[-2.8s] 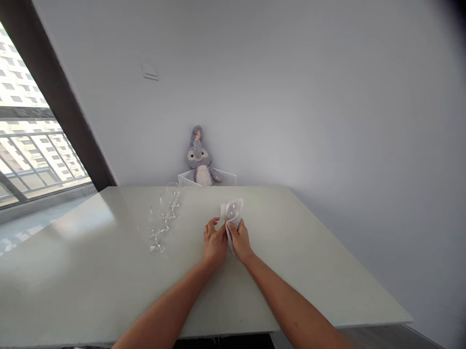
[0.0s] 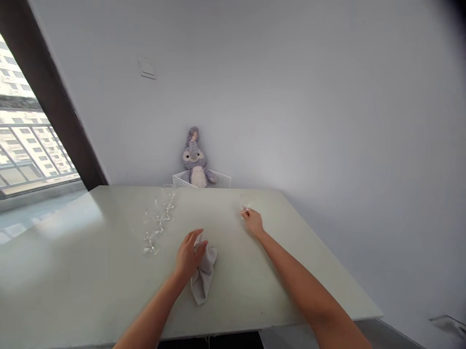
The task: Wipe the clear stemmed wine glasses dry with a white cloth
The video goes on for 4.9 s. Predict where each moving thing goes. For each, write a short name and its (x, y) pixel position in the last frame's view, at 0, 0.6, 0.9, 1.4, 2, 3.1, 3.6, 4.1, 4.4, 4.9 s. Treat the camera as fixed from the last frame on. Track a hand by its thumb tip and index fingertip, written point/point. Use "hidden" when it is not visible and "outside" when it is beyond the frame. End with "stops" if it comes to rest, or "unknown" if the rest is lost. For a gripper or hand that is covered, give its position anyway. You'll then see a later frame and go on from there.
white cloth: (204, 274) (204, 271) (204, 271) (201, 275) (218, 242) (222, 241) (216, 241) (220, 238) (232, 245) (229, 238)
clear stemmed wine glass: (246, 207) (262, 195) stops
clear stemmed wine glass: (146, 237) (146, 237) (146, 237) (146, 249) (161, 237) (215, 225) (213, 231) (215, 231) (220, 226) (225, 227)
left hand: (207, 243)/(205, 231) (202, 244)/(206, 242) (196, 242)/(201, 238) (139, 251)/(147, 250) (155, 236)/(159, 238) (220, 226)/(218, 220) (215, 224)/(218, 224) (218, 228)/(221, 225) (224, 237)/(225, 220) (218, 232)/(222, 222)
right hand: (243, 213)/(243, 215) (259, 201)/(261, 201) (255, 210)/(256, 209) (197, 257)/(198, 248) (232, 225)/(233, 223) (222, 235)/(219, 236) (215, 244)/(214, 240) (218, 239)/(218, 245) (233, 225)/(224, 233) (232, 225)/(230, 235)

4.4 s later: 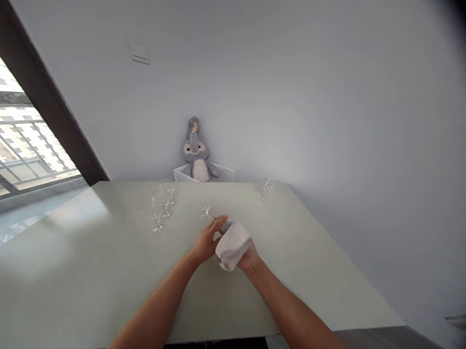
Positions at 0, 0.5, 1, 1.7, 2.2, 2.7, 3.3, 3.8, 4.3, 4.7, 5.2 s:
white cloth: (233, 245) (230, 238) (234, 237) (228, 223) (241, 227) (238, 228) (217, 270) (226, 233) (213, 251) (225, 265) (225, 265)
clear stemmed wine glass: (220, 226) (226, 226) (233, 233) (226, 228) (238, 223) (238, 212) (213, 232) (206, 224) (194, 218) (227, 237) (270, 197)
left hand: (224, 237)/(225, 219) (219, 230)/(222, 220) (222, 237)/(223, 240) (221, 235)/(220, 237) (229, 236)/(228, 221) (226, 239)/(231, 223) (206, 235)/(223, 226) (210, 220)/(205, 217) (197, 215)/(189, 211) (234, 245)/(223, 223) (231, 242)/(229, 225)
right hand: (235, 224)/(224, 232) (233, 224)/(231, 234) (237, 243)/(234, 240) (225, 235)/(222, 227) (249, 214)/(237, 217) (233, 225)/(230, 225) (221, 255)/(213, 256) (223, 236)/(222, 227) (211, 255)/(213, 247) (224, 235)/(224, 233) (267, 207)/(267, 209)

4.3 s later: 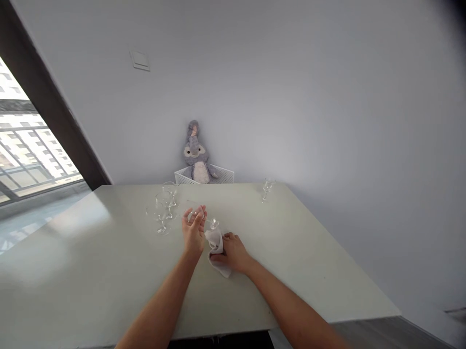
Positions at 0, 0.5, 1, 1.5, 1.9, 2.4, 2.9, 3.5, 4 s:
white cloth: (217, 249) (229, 262) (229, 262) (229, 262) (224, 249) (225, 249) (226, 259) (233, 240) (217, 252)
clear stemmed wine glass: (198, 217) (230, 234) (270, 197) stops
clear stemmed wine glass: (159, 216) (159, 216) (159, 216) (159, 216) (159, 216) (159, 216) (160, 213) (205, 219) (216, 227)
left hand: (200, 214)/(193, 211) (237, 243)/(225, 222) (234, 240)/(231, 224) (230, 233)/(228, 222) (208, 225)/(204, 219) (153, 227)/(162, 228) (149, 219)/(159, 219) (207, 219)/(203, 213) (220, 229)/(220, 222)
right hand: (215, 254)/(217, 246) (227, 234)/(226, 233) (268, 206)/(268, 208) (273, 207)/(274, 207) (226, 238)/(228, 233) (229, 233)/(230, 223) (230, 239)/(233, 240) (243, 218)/(244, 219) (217, 241)/(217, 238)

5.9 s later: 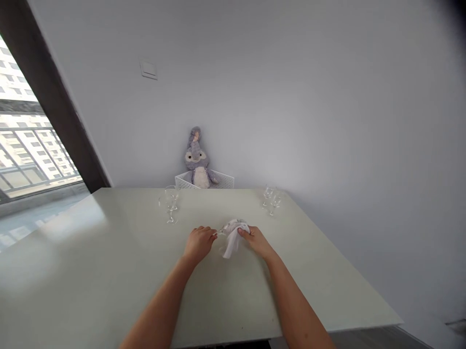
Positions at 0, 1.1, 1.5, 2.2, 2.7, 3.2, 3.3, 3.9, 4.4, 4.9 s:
white cloth: (233, 237) (240, 231) (237, 236) (229, 248) (227, 258) (225, 269) (225, 269) (225, 269) (225, 269) (212, 270)
clear stemmed wine glass: (229, 230) (234, 223) (237, 220) (209, 228) (217, 235) (226, 243) (232, 240) (284, 209) stops
left hand: (215, 235)/(217, 235) (222, 237)/(225, 235) (221, 233)/(220, 224) (204, 224)/(211, 221) unknown
right hand: (240, 229)/(237, 234) (242, 225)/(235, 223) (231, 233)/(230, 230) (223, 249)/(221, 250) unknown

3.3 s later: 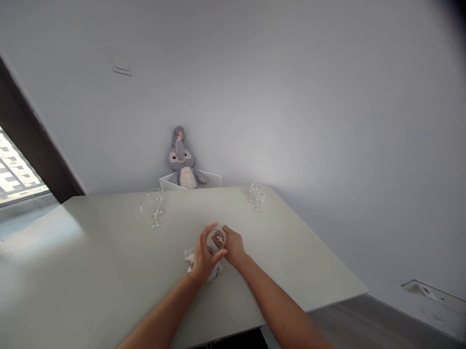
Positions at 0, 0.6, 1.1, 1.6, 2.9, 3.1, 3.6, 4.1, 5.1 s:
white cloth: (210, 270) (210, 270) (210, 270) (195, 270) (208, 242) (209, 244) (212, 243) (209, 245) (230, 217)
clear stemmed wine glass: (218, 238) (268, 204) stops
clear stemmed wine glass: (152, 212) (152, 212) (152, 212) (151, 210) (202, 231) (204, 229) (206, 228) (205, 228) (201, 216)
left hand: (224, 250)/(210, 227) (214, 236)/(210, 225) (175, 225)/(172, 223) (141, 219)/(151, 218) (211, 233)/(208, 226) (210, 233)/(210, 219) (208, 231)/(212, 220) (206, 229)/(209, 219) (198, 230)/(201, 227)
right hand: (216, 235)/(217, 236) (264, 212)/(264, 214) (264, 213)/(265, 216) (198, 253)/(212, 258) (210, 240)/(208, 242) (217, 231)/(209, 235) (220, 228)/(211, 235) (218, 229)/(209, 237) (232, 221)/(231, 222)

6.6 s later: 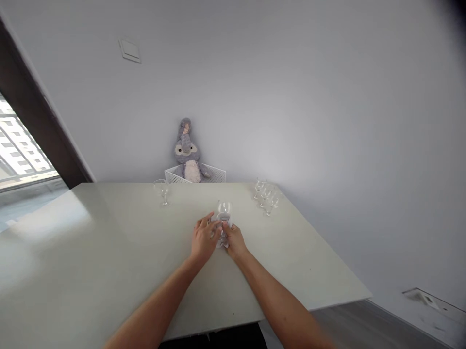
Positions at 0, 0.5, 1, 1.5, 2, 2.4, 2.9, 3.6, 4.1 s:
white cloth: (222, 233) (215, 232) (218, 229) (223, 226) (216, 254) (220, 246) (220, 246) (220, 246) (214, 230)
clear stemmed wine glass: (224, 213) (202, 223) (205, 218) (198, 217) (212, 229) (260, 209) (282, 212) stops
left hand: (219, 228)/(220, 221) (207, 218)/(205, 215) (213, 223)/(205, 211) (208, 222)/(195, 210) (222, 236)/(209, 216) (224, 242)/(225, 232) (223, 241)/(223, 237) (179, 214)/(177, 212) (152, 195)/(162, 193)
right hand: (223, 222)/(219, 222) (214, 236)/(212, 232) (217, 233)/(217, 227) (222, 224)/(217, 224) (218, 230)/(220, 225) (254, 218)/(253, 221) (276, 220)/(275, 227) (227, 259)/(215, 250) (209, 245)/(205, 239)

